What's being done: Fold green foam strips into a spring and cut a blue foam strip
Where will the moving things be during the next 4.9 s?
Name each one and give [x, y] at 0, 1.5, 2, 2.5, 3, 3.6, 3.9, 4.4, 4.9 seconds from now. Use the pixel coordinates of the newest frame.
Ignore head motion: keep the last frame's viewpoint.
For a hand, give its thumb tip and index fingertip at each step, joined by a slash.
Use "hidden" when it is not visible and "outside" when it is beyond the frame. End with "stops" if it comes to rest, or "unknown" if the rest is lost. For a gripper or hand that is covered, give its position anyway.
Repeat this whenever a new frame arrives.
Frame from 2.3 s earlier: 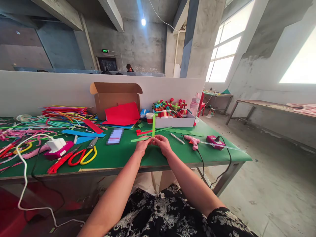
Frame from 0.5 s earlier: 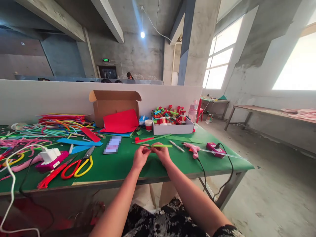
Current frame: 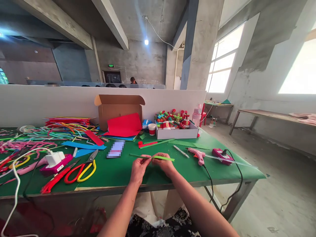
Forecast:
right hand: [150, 160]/[152, 159] [156, 159]/[156, 156] stops

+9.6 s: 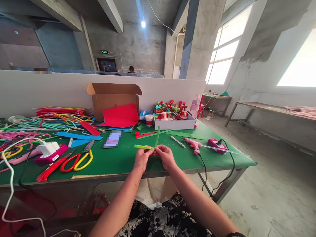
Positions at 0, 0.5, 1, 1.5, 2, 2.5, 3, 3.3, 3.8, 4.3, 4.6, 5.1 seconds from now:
light and dark green foam strips: [154, 146] [151, 145] [158, 128] [156, 132] stops
left hand: [156, 148]/[153, 149] [154, 145]/[152, 146] [161, 130]/[157, 130] [159, 133]/[156, 133] [158, 133]/[155, 134] [158, 133]/[156, 134] [159, 133]/[156, 135] [159, 133]/[156, 134] [159, 133]/[157, 135] [158, 134]/[157, 133] [157, 133]/[155, 134] [158, 134]/[155, 134]
right hand: [154, 147]/[156, 148] [152, 146]/[154, 146] [158, 130]/[160, 131] [156, 133]/[158, 134] stops

